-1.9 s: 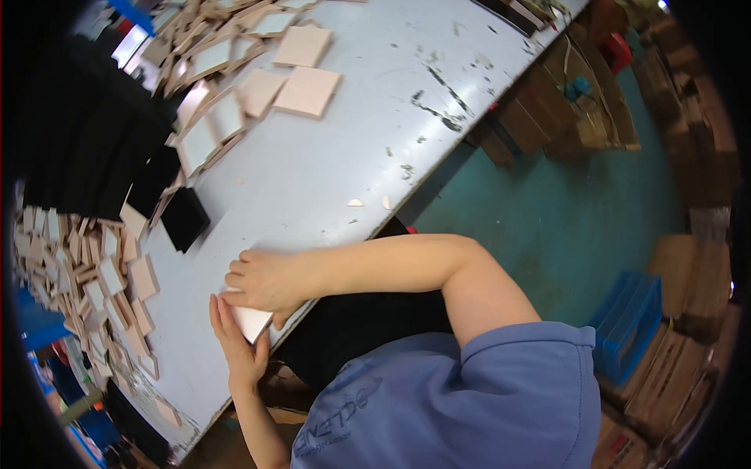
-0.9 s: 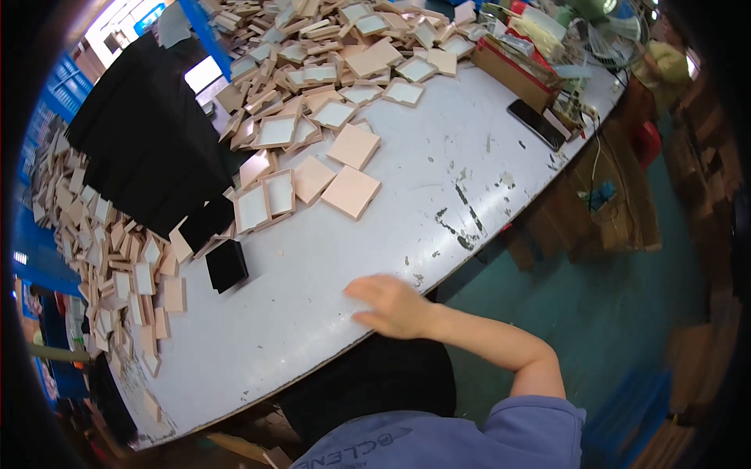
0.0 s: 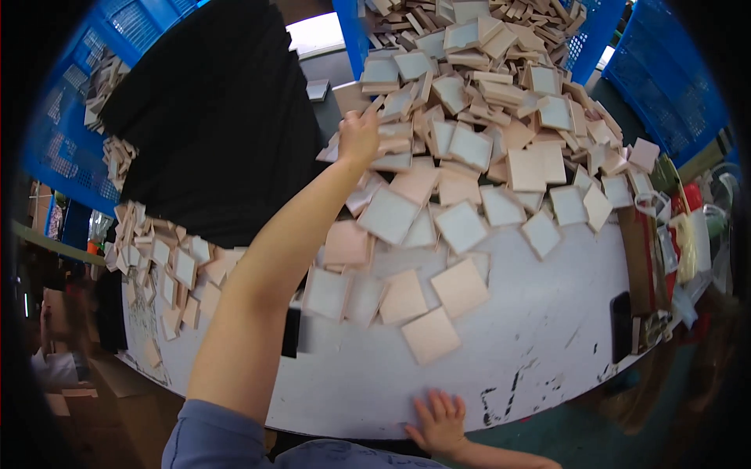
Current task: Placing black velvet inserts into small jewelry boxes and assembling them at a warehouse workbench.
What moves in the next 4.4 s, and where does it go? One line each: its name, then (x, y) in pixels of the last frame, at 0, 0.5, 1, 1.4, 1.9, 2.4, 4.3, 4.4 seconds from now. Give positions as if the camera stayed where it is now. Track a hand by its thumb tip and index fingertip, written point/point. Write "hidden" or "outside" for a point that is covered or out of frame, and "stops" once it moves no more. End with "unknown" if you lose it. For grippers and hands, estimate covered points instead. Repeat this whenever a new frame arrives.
glue bottle with green nozzle: hidden hidden hidden (623, 164) (618, 175) (623, 169) (636, 172) (636, 172)
left hand: (369, 111)/(362, 114) (318, 89)/(316, 97) (329, 116)/(326, 127) (358, 185)/(359, 194) (464, 224)/(458, 205) (615, 156)/(601, 150) (550, 185)/(546, 165) (548, 187)/(541, 168)
right hand: (406, 428)/(414, 403) (493, 371)/(506, 350) (637, 154)/(651, 142) (604, 178)/(601, 164) (612, 183)/(608, 162) (622, 177)/(623, 160) (564, 174)/(555, 162) (560, 181)/(548, 167)

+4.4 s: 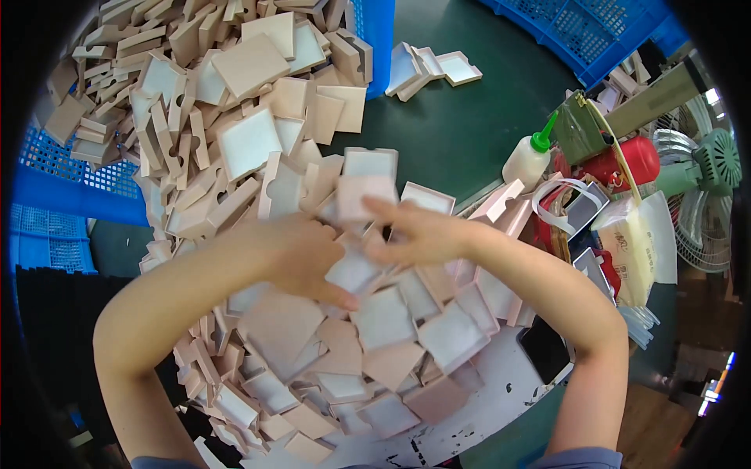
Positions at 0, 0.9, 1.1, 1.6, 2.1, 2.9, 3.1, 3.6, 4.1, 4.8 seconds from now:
blue plastic crate: (199, 94) (199, 94) (199, 94) (199, 94) (208, 82) (202, 118) (202, 110) (202, 110) (202, 110) hidden
left hand: (355, 272)/(348, 230) (338, 224)/(325, 211) (320, 250)/(297, 253) (320, 282)/(321, 243) (319, 345)/(309, 298) (329, 417)/(321, 385) (343, 445)/(336, 419) outside/(411, 463) outside outside/(303, 466)
right hand: (371, 255)/(366, 210) (440, 147)/(436, 135) (414, 231)/(404, 222) (421, 117)/(423, 116) (401, 55)/(416, 38) (410, 171)/(418, 147) (449, 207)/(469, 184) (433, 347)/(435, 306) (399, 402)/(426, 382) outside

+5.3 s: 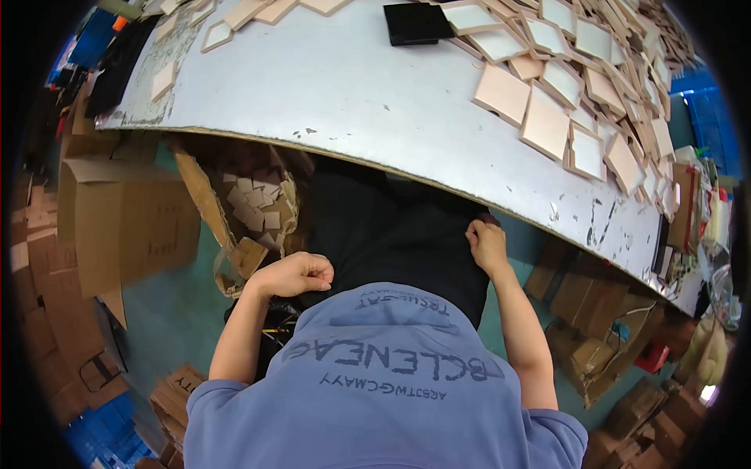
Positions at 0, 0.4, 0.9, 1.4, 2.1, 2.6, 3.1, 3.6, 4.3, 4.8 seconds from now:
pink box base with white interior: (244, 12) (244, 12) (244, 12) (244, 12) (242, 17) (397, 91) (404, 101) (379, 124) (386, 124) (397, 129)
black velvet insert: (417, 22) (417, 22) (417, 22) (417, 22) (413, 23) (402, 88) (406, 99) (382, 122) hidden hidden
pink box lid: (501, 94) (501, 94) (501, 94) (501, 94) (501, 94) (501, 94) (501, 94) (432, 103) (388, 127) (401, 133)
left hand: (329, 289)/(323, 286) (335, 291)/(330, 287) (350, 201)/(357, 188) (329, 192)/(338, 176) (260, 28)/(244, 6) (396, 133)/(371, 61) (405, 143)/(406, 84) (381, 162)/(387, 104) (382, 160)/(378, 98) (398, 155)/(390, 97)
right hand: (468, 233)/(470, 225) (481, 303)/(483, 303) (487, 308)/(487, 309) (445, 76)/(434, 38) (431, 54)/(423, 34) (417, 131)/(409, 122) (462, 37)/(473, 27) (434, 120)/(447, 74) (396, 170)/(373, 121) (411, 161)/(391, 117)

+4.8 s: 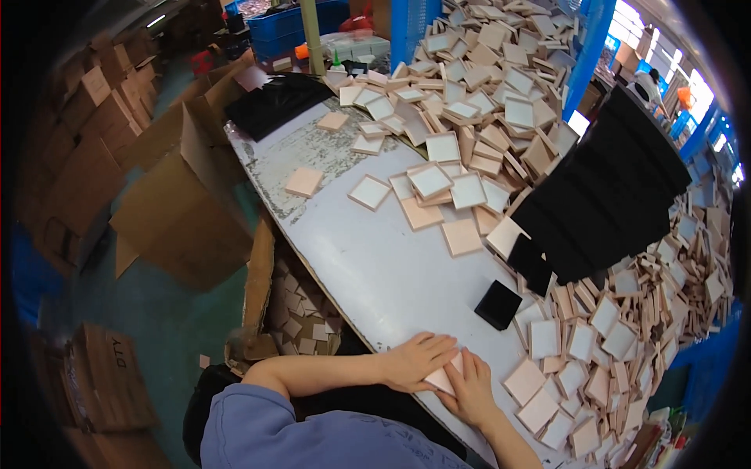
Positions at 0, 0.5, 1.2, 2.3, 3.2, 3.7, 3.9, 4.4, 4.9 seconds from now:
pink box base with white interior: (446, 376) (444, 377) (465, 359) hidden hidden hidden hidden hidden hidden
pink box lid: (446, 373) (444, 374) (465, 356) hidden hidden hidden hidden hidden hidden
pink box base with white interior: (304, 182) (304, 182) (327, 186) (470, 365) (469, 357) (469, 359) (469, 357) (459, 362) (463, 364)
black velvet insert: (499, 304) (499, 304) (499, 304) (472, 365) (471, 355) (460, 358) (459, 357) hidden hidden
pink box lid: (544, 339) (544, 339) (544, 339) (544, 339) (535, 338) (480, 351) (486, 352) (465, 358) (464, 361)
left hand: (434, 387)/(455, 348) (431, 391)/(454, 346) (332, 199)/(321, 169) (453, 387)/(471, 327) (453, 378)/(473, 371) (446, 378)/(468, 331) (447, 376)/(470, 326) (446, 383)/(464, 326) (447, 386)/(472, 340)
right hand: (439, 394)/(447, 362) (434, 398)/(446, 367) (459, 380)/(470, 349) (465, 389)/(463, 383) (551, 344)/(543, 343) (499, 356)/(500, 355) (485, 372)/(490, 339) (448, 385)/(465, 348) (449, 383)/(461, 353)

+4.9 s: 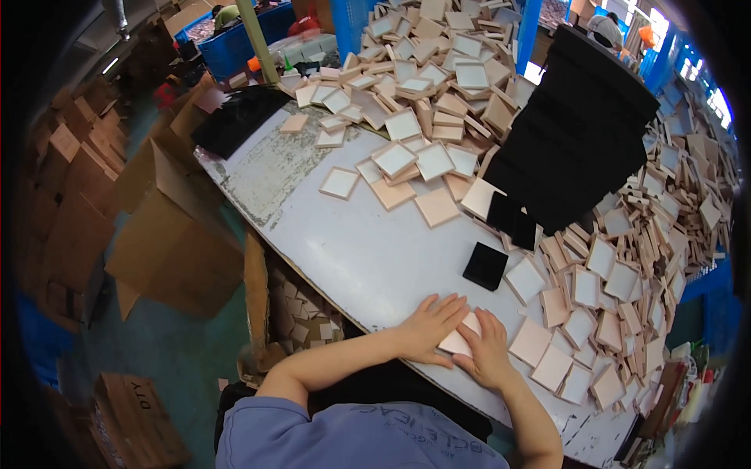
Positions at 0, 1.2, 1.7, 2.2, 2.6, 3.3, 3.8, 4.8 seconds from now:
pink box base with white interior: hidden (473, 310) (471, 325) (461, 335) (460, 336) (457, 345) (464, 342) hidden
black velvet insert: (485, 266) (539, 253) (475, 323) (467, 335) (466, 335) hidden hidden hidden
pink box lid: (530, 344) (530, 344) (530, 344) (529, 343) (525, 333) (464, 339) (467, 349) (467, 349)
pink box base with white interior: (437, 208) (437, 208) (437, 208) (437, 208) (437, 208) (437, 208) (455, 219) (474, 336)
black velvet insert: hidden (483, 269) (483, 269) (483, 269) (483, 269) (483, 269) (483, 270) (532, 274)
left hand: (451, 361)/(466, 310) (463, 334)/(463, 299) (461, 348)/(470, 285) (453, 360)/(469, 320) (449, 360)/(472, 328) (448, 363)/(468, 315) (462, 254)/(471, 229) (453, 353)/(466, 318)
right hand: (452, 358)/(458, 325) (544, 273)/(540, 269) (479, 348)/(476, 342) (517, 367)/(537, 339) (508, 355)/(533, 324) (450, 364)/(463, 329) (480, 295)/(487, 272) (535, 291)/(529, 288)

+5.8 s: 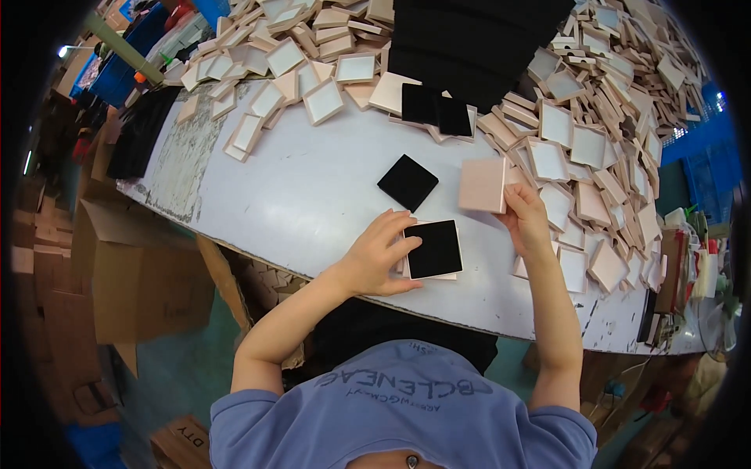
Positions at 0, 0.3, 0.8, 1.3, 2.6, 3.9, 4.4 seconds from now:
pink box lid: (483, 185) (474, 191) (431, 246) (431, 247) hidden hidden hidden
pink box base with white interior: (324, 101) (324, 101) (324, 101) (324, 101) (452, 256) (435, 248) (431, 250)
black velvet insert: (408, 182) (408, 182) (408, 182) (408, 182) (409, 182) (435, 245) hidden
pink box lid: (518, 189) (518, 189) (518, 189) (518, 189) (518, 189) (512, 187) (435, 246)
left hand: (411, 280)/(419, 241) (411, 281)/(422, 241) (417, 277)/(413, 208) (406, 267)/(415, 211) (432, 282)/(451, 265) (419, 277)/(428, 258) (414, 275)/(418, 218)
right hand: (497, 194)/(496, 193) (479, 217)/(492, 177) (444, 285)/(429, 238) (440, 287)/(433, 240) (433, 193)/(422, 184) (506, 210)/(524, 184) (440, 276)/(430, 241)

